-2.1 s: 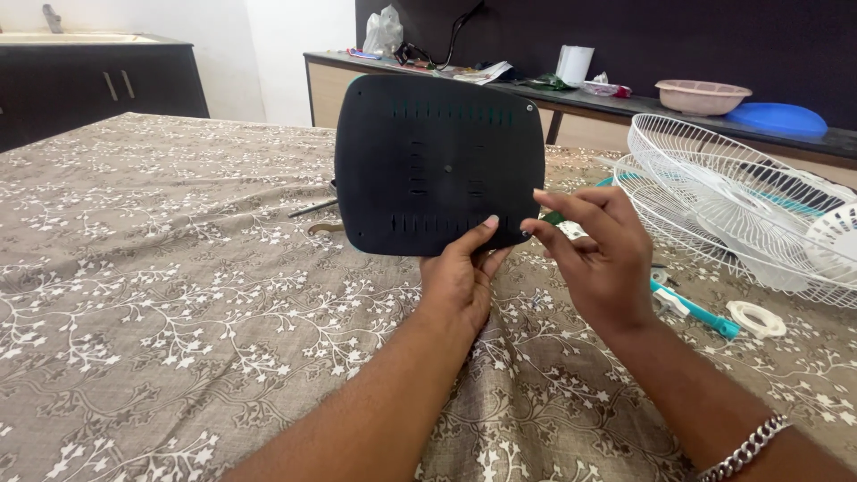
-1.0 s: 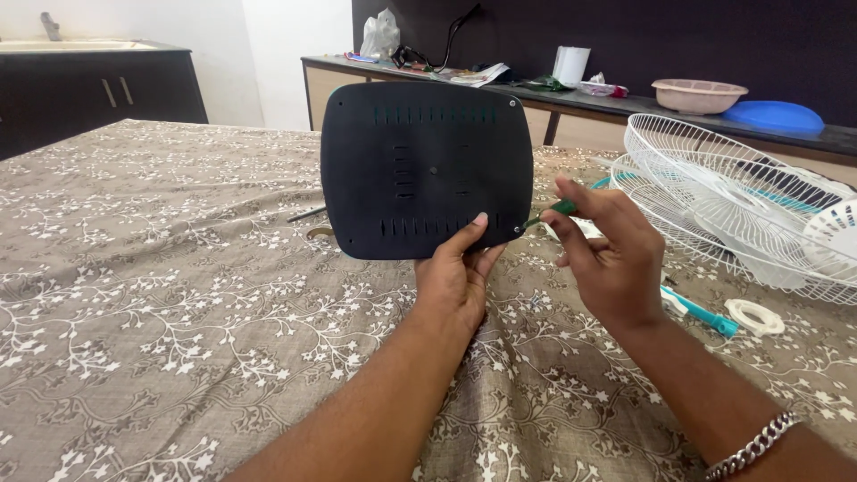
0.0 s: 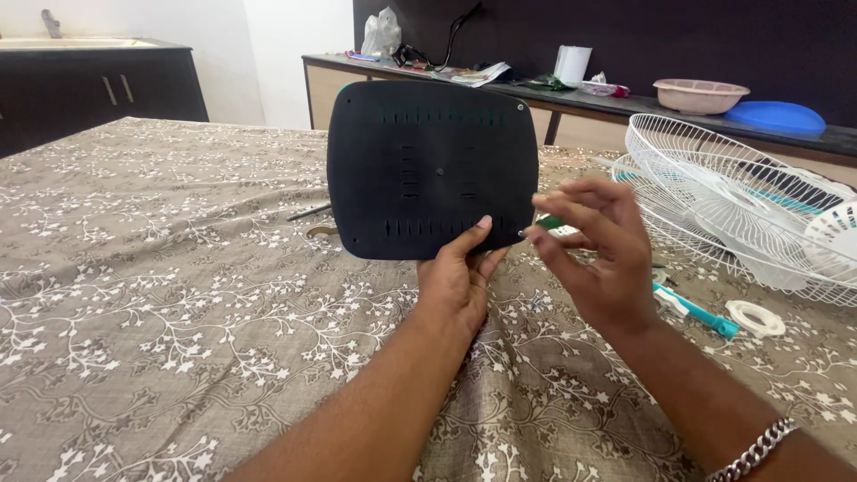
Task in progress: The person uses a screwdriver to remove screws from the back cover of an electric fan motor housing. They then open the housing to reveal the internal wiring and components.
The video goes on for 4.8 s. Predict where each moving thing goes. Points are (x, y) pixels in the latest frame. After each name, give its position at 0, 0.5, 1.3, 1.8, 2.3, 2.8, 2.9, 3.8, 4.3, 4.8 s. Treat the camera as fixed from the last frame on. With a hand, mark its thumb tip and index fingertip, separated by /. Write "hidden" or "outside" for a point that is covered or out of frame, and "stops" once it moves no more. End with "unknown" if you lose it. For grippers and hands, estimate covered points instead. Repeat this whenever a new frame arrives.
green-handled screwdriver: (550, 222) (559, 227) (563, 225) (568, 219) (565, 212) (564, 218) (565, 220) (566, 214) (564, 223) (564, 215)
right hand: (538, 238)/(541, 206) (542, 231)/(542, 209) (549, 231)/(554, 214) (556, 226)/(570, 196) (563, 221)/(575, 180) (560, 229)/(564, 194) (555, 229)/(560, 201) (555, 225)/(561, 187) (560, 235)/(563, 205) (547, 226)/(558, 203)

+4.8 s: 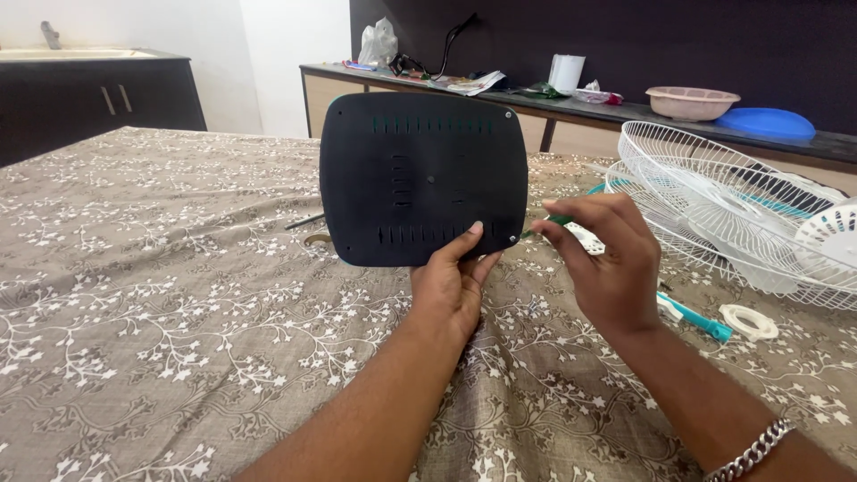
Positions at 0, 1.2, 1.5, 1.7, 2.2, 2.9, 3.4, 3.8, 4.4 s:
black vented plastic cover: (423, 179) (432, 181) (434, 181) (433, 181) (435, 179) (430, 181) (427, 191) (422, 208) (437, 220)
green-handled screwdriver: (556, 221) (537, 246) (538, 235) (544, 239) (543, 236) (571, 279) (551, 223) (538, 220) (578, 251)
small silver screw: (509, 115) (518, 123) (519, 123) (520, 123) (521, 122) (516, 120) (510, 121) (493, 122) (525, 155)
left hand: (477, 229)/(458, 224) (482, 236)/(467, 229) (483, 236)/(469, 231) (482, 234)/(466, 229) (483, 236)/(462, 231) (484, 233)/(457, 226) (481, 238)/(469, 237) (522, 224)/(539, 241) (519, 176)/(533, 133)
right hand: (539, 232)/(550, 209) (513, 244)/(530, 260) (513, 258)/(525, 246) (513, 249)/(543, 264) (513, 249)/(520, 246) (543, 295)/(544, 295) (522, 210)/(517, 240) (503, 213)/(511, 234) (571, 212)/(546, 229)

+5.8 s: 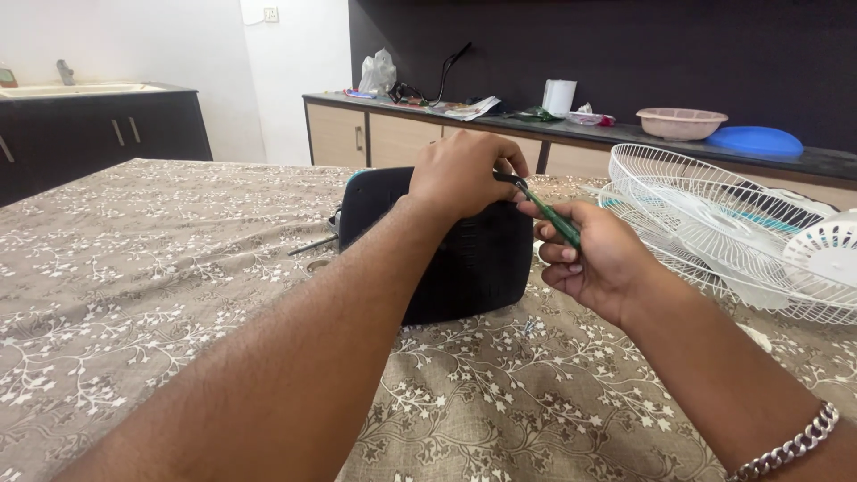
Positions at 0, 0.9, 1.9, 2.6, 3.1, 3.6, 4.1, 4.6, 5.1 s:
green-handled screwdriver: (554, 218) (540, 188) (559, 208) (538, 191) (561, 175) (552, 187) (541, 197) (560, 215) (560, 239)
right hand: (561, 210)/(522, 208) (546, 197)/(546, 188) (549, 192)/(549, 201) (527, 204)/(545, 191) (559, 174)/(567, 169) (552, 199)/(561, 163) (537, 207)/(538, 182) (550, 204)/(544, 189) (531, 224)/(536, 218)

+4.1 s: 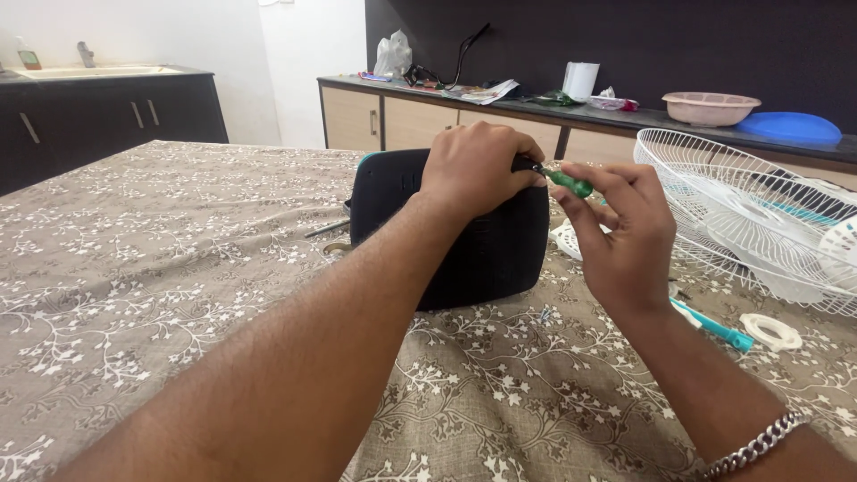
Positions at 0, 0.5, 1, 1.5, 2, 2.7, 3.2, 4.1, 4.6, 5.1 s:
green-handled screwdriver: (565, 181) (584, 200) (583, 225) (586, 192) (600, 183) (588, 184) (585, 186) (583, 185) (576, 180) (570, 173)
left hand: (540, 184)/(535, 161) (541, 182)/(538, 161) (538, 197)/(552, 160) (541, 178)/(540, 165) (536, 189)/(537, 155) (538, 184)/(534, 160) stops
right hand: (560, 191)/(563, 165) (574, 188)/(568, 173) (552, 209)/(558, 203) (625, 180)/(624, 165) (608, 176)/(608, 168) (584, 188)/(581, 178) (578, 191)/(575, 181) (576, 183)/(574, 178) (563, 185)/(578, 156) (562, 176)/(562, 150)

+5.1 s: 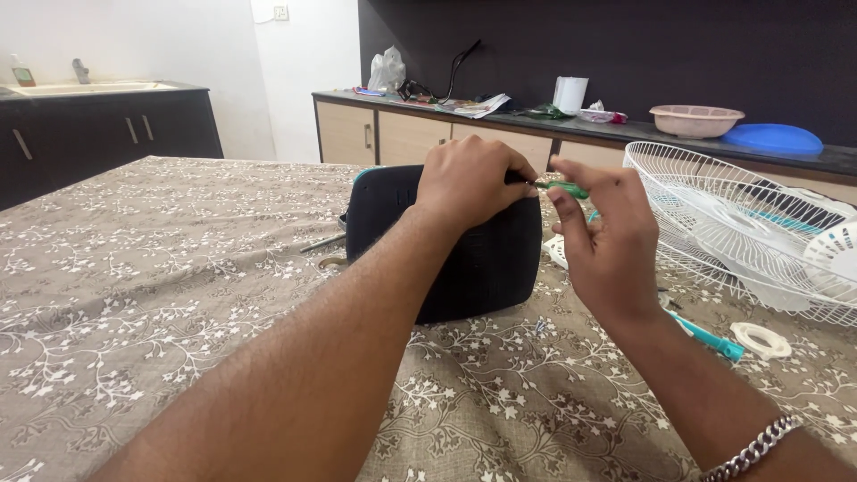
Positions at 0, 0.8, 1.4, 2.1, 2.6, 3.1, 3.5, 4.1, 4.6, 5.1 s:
green-handled screwdriver: (562, 187) (563, 187) (564, 183) (575, 182) (620, 184) (568, 200) (554, 216) (553, 227) (545, 241) (590, 255)
small silver screw: (530, 183) (529, 185) (529, 183) (530, 185) (530, 184) (530, 184) (528, 183) (534, 187) (533, 184) (563, 212)
left hand: (530, 194)/(528, 178) (528, 195)/(527, 180) (528, 196)/(527, 180) (523, 193)/(531, 181) (533, 200)/(532, 179) (534, 205)/(534, 174) (534, 198)/(521, 176) (533, 193)/(527, 182) (536, 191)/(522, 177) (557, 217)/(553, 202)
right hand: (555, 191)/(554, 165) (550, 191)/(550, 163) (567, 194)/(564, 169) (577, 196)/(603, 160) (606, 182)/(591, 186) (555, 201)/(545, 210) (542, 216)/(532, 229) (537, 230)/(530, 229) (528, 245)/(524, 255) (586, 203)/(557, 225)

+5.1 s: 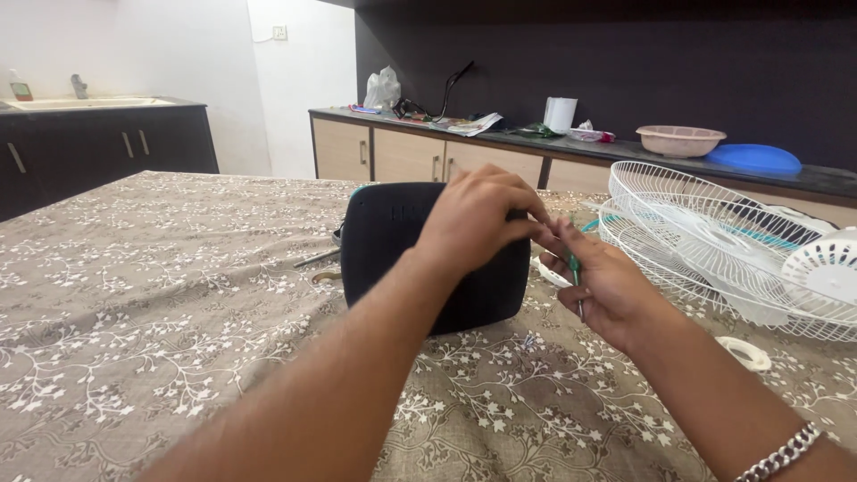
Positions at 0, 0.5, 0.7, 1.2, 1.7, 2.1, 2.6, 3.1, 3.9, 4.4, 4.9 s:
black vented plastic cover: (437, 260) (437, 260) (437, 260) (437, 260) (438, 256) (439, 256) (434, 255) (436, 256) (443, 259) (449, 262) (453, 263)
green-handled screwdriver: (574, 269) (590, 275) (588, 286) (562, 318) (574, 308) (553, 336) (607, 335) (592, 270) (548, 253) stops
small silver screw: (548, 228) (563, 287) hidden hidden hidden hidden hidden hidden hidden hidden hidden
teal fan base housing: (358, 190) (358, 190) (358, 190) (358, 190) (359, 187) (361, 187) (354, 191) (358, 191) hidden hidden (372, 200)
left hand: (542, 233)/(539, 219) (559, 295)/(549, 269) (515, 251)/(503, 241) (387, 242)/(316, 217) (374, 229)/(346, 249) (374, 223)/(359, 254) (363, 229)/(345, 243) (366, 197)/(336, 199) (412, 202)/(386, 189) (482, 225)/(437, 180) (484, 244)/(440, 187)
right hand: (570, 220)/(543, 240) (569, 271)/(557, 281) (563, 300)/(565, 304) (542, 336)/(551, 335) (546, 327)/(548, 323) (527, 348)/(528, 337) (582, 347)/(589, 332) (557, 282)/(560, 287) (509, 250)/(523, 264) (501, 271)/(516, 262) (501, 270)/(517, 260)

